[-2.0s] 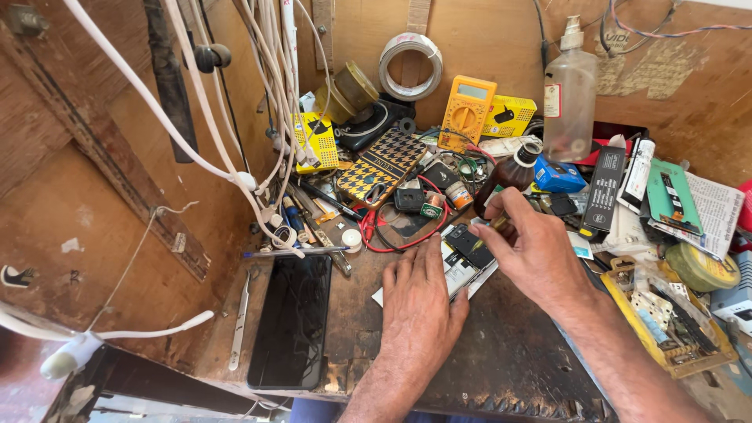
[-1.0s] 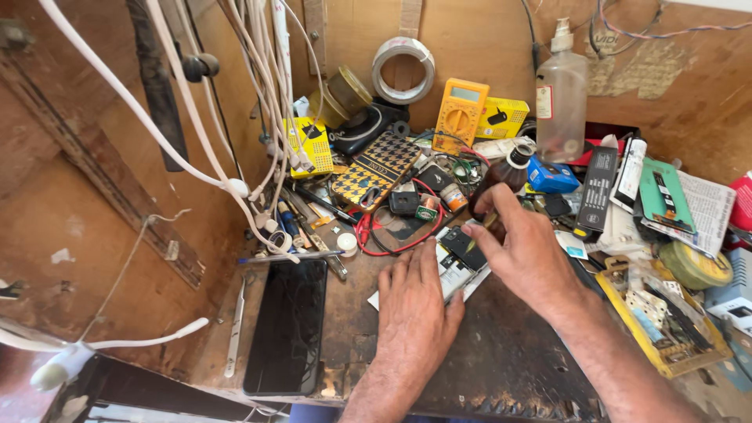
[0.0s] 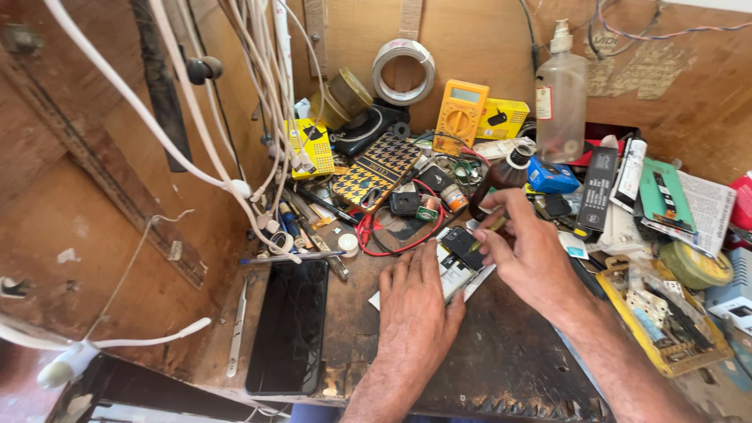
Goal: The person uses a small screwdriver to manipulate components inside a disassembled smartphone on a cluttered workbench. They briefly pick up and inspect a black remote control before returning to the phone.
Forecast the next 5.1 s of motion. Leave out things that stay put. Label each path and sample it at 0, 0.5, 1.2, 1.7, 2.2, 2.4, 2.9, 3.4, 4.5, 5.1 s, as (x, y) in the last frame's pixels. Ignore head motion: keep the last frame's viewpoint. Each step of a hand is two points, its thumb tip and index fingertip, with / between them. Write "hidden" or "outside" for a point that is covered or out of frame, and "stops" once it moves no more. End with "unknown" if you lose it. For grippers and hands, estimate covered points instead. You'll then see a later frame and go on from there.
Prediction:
small brass-colored screwdriver: (491, 228) (499, 232) (505, 236) (507, 234) (500, 228) (509, 230) (513, 233) (510, 237) (510, 239) (500, 236)
right hand: (485, 232)/(488, 207) (487, 236)/(494, 216) (494, 237)/(499, 219) (492, 235)/(504, 222) (487, 224)/(499, 209) (500, 224)/(513, 208) (504, 227)/(516, 209) (497, 234)/(509, 215) (497, 235)/(509, 218) (481, 239)/(495, 223)

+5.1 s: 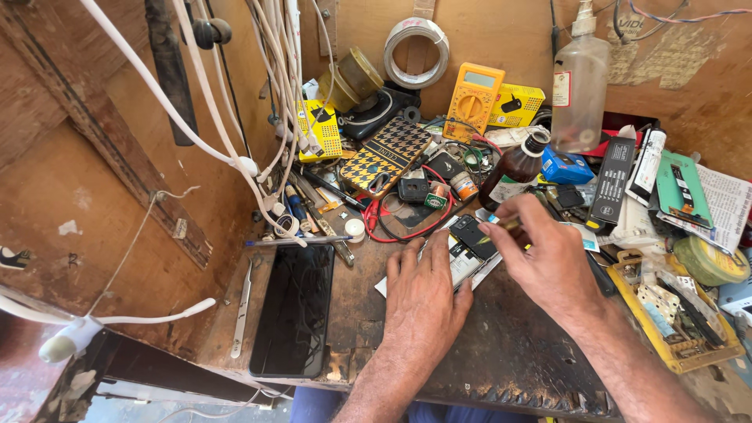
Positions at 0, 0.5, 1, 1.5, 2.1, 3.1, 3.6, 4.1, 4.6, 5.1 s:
small brass-colored screwdriver: (508, 227) (493, 216) (493, 215) (501, 215) (497, 217) (488, 222) stops
right hand: (488, 229)/(503, 214) (472, 220)/(492, 199) (480, 222)/(493, 203) (483, 219)/(508, 200) (486, 230)/(500, 212) (480, 223)/(488, 210) (478, 226)/(502, 217) (482, 229)/(500, 212) (488, 230)/(501, 217) (483, 226)/(496, 215)

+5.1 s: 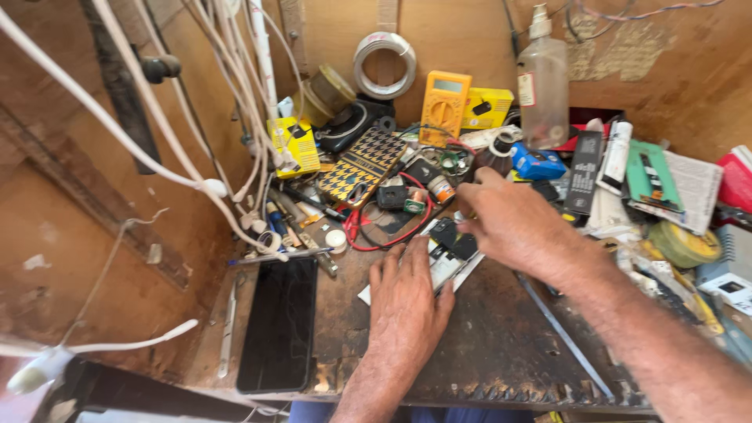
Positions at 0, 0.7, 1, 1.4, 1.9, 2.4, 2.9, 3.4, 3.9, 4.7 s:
small brass-colored screwdriver: (464, 227) (489, 216) (502, 222) (511, 226) (595, 209) (599, 251) (599, 265) (591, 264) (573, 240) (446, 216)
right hand: (459, 228)/(471, 216) (475, 224)/(492, 186) (493, 218)/(516, 182) (499, 221)/(526, 189) (578, 213)/(576, 200) (577, 263)/(584, 254) (578, 280)/(584, 273) (575, 280)/(584, 259) (547, 250)/(560, 245) (440, 223)/(442, 209)

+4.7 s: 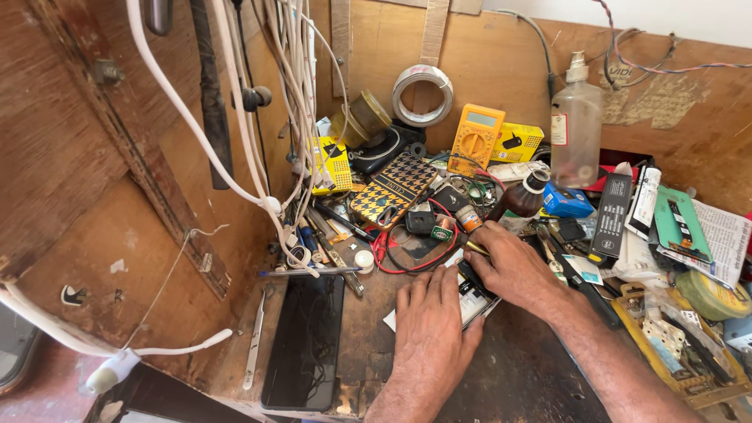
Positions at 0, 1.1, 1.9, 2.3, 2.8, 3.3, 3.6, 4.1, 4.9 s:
small brass-colored screwdriver: (476, 248) (500, 227) (511, 239) (505, 243) (502, 244) (501, 245) (499, 245) (505, 244) (497, 244)
right hand: (471, 255)/(472, 241) (492, 232)/(489, 234) (506, 239)/(534, 210) (501, 242)/(527, 213) (498, 243)/(523, 213) (496, 245)/(519, 216) (492, 248)/(513, 220) (500, 244)/(523, 218) (490, 245)/(512, 220)

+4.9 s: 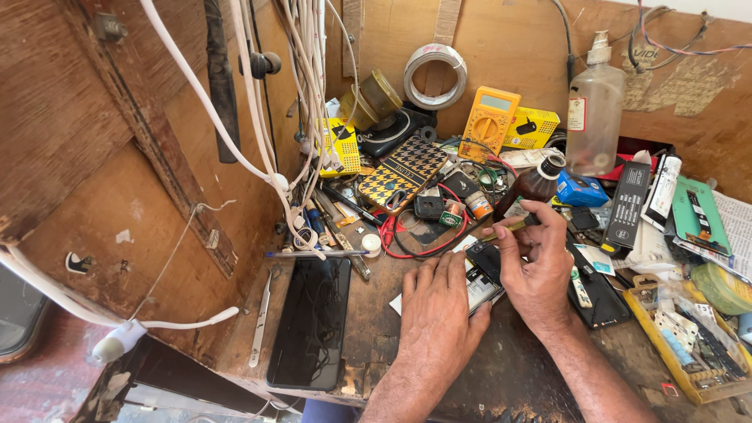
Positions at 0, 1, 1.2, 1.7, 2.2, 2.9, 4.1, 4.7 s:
small brass-colored screwdriver: (509, 229) (491, 218) (493, 220) (497, 215) (505, 211) (503, 210) (500, 214) (526, 296)
left hand: (484, 309)/(457, 252) (484, 307)/(457, 251) (483, 308)/(457, 251) (486, 307)/(460, 251) (488, 307)/(462, 252) (488, 307)/(463, 251) (489, 310)/(464, 254) (477, 355)/(435, 285)
right hand: (501, 230)/(525, 204) (482, 215)/(493, 195) (479, 216)/(488, 192) (484, 219)/(500, 199) (487, 220)/(495, 196) (489, 219)/(500, 197) (483, 217)/(499, 193) (518, 289)/(527, 291)

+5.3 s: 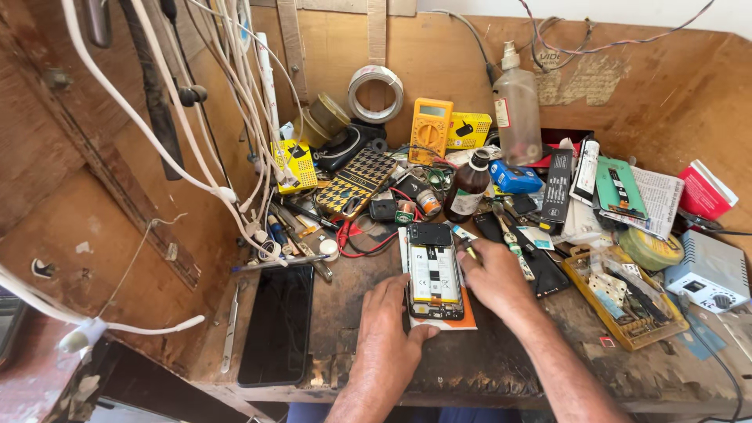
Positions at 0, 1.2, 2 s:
small brass-colored screwdriver: (472, 253) (569, 236) (490, 277)
small black phone cover piece: hidden (535, 233) (445, 295)
right hand: (461, 254)/(465, 252) (543, 245)/(554, 244) (464, 288)/(468, 291)

